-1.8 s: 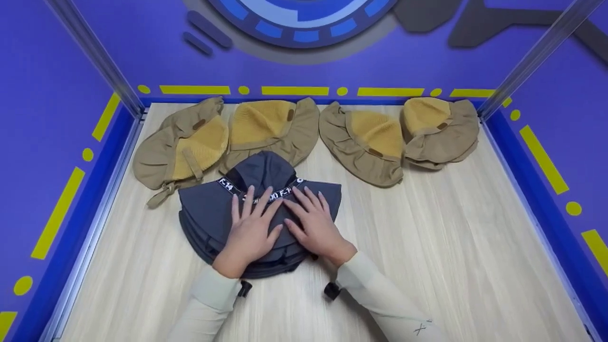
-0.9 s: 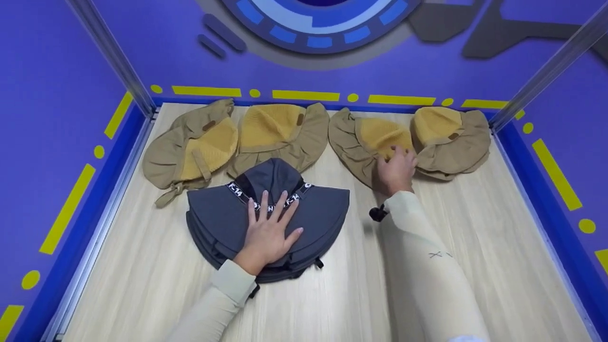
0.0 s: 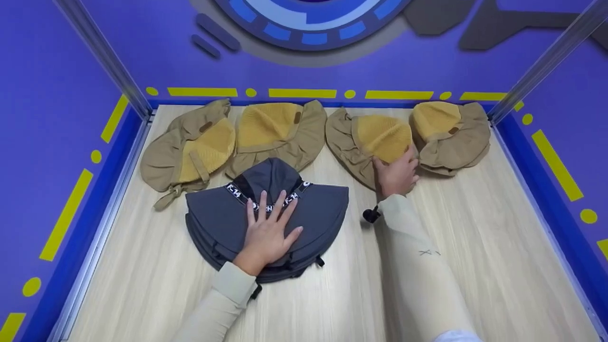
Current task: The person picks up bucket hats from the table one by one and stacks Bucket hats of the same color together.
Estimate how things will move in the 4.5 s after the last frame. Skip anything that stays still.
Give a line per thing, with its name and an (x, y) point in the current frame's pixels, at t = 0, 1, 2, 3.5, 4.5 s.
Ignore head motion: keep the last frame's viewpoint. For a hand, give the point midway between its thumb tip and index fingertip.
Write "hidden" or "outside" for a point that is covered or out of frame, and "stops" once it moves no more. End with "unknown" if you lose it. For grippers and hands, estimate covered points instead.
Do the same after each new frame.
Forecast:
tan bucket hat with yellow knit crown: (371, 146) (390, 150) (378, 173) (407, 212) (410, 226)
right hand: (395, 154) (419, 148) (427, 163) (445, 194) (443, 211)

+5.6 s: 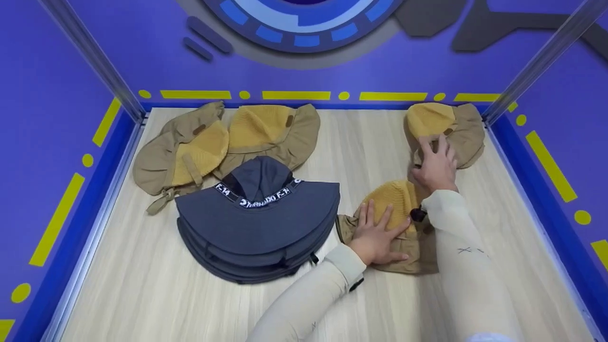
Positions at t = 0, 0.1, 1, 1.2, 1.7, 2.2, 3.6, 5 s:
tan bucket hat with yellow knit crown: (391, 226) (391, 226) (406, 233) stops
tan bucket hat with yellow knit crown: (444, 133) (445, 133) (458, 124) (450, 129) (442, 133) (403, 156) (403, 156) (393, 172)
left hand: (413, 241) (412, 241) (412, 239) (412, 238) (380, 188) (345, 159) (394, 189) (309, 176)
right hand: (419, 156) (420, 155) (486, 130) (492, 139) (506, 159) (474, 171) (408, 189) (468, 182)

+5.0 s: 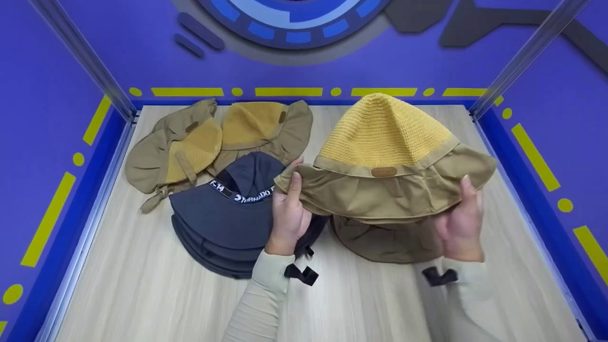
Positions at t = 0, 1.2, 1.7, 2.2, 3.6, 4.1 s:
tan bucket hat with yellow knit crown: (385, 163) (407, 206) (402, 215) stops
left hand: (303, 170) (347, 207) (346, 221) (348, 219) (246, 141) (252, 148)
right hand: (457, 172) (467, 206) (462, 216) (451, 197) unknown

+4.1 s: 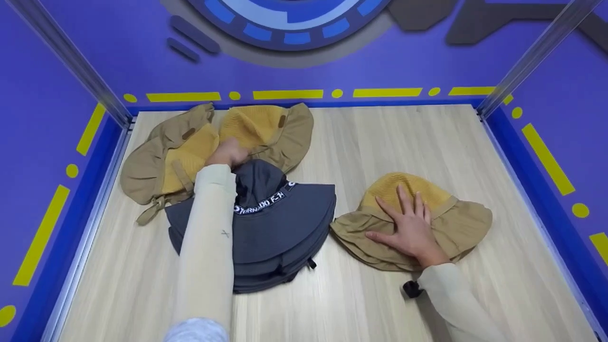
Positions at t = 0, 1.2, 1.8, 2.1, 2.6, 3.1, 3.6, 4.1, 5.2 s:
tan bucket hat with yellow knit crown: (265, 136) (275, 137) (281, 139) (284, 132) (288, 112) (289, 108) (321, 131) (346, 156) (384, 181)
left hand: (251, 155) (244, 144) (246, 149) (254, 132) (268, 113) (268, 109) (288, 133) (302, 159) (331, 170)

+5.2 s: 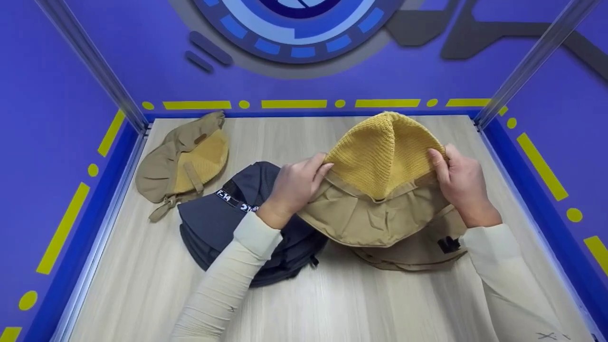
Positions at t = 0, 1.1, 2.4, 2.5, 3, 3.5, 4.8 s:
tan bucket hat with yellow knit crown: (382, 181) (412, 216) stops
left hand: (332, 169) (377, 198) (369, 208) (368, 209) (344, 193) (253, 150) (205, 156)
right hand: (440, 163) (454, 199) (391, 212) (389, 214) stops

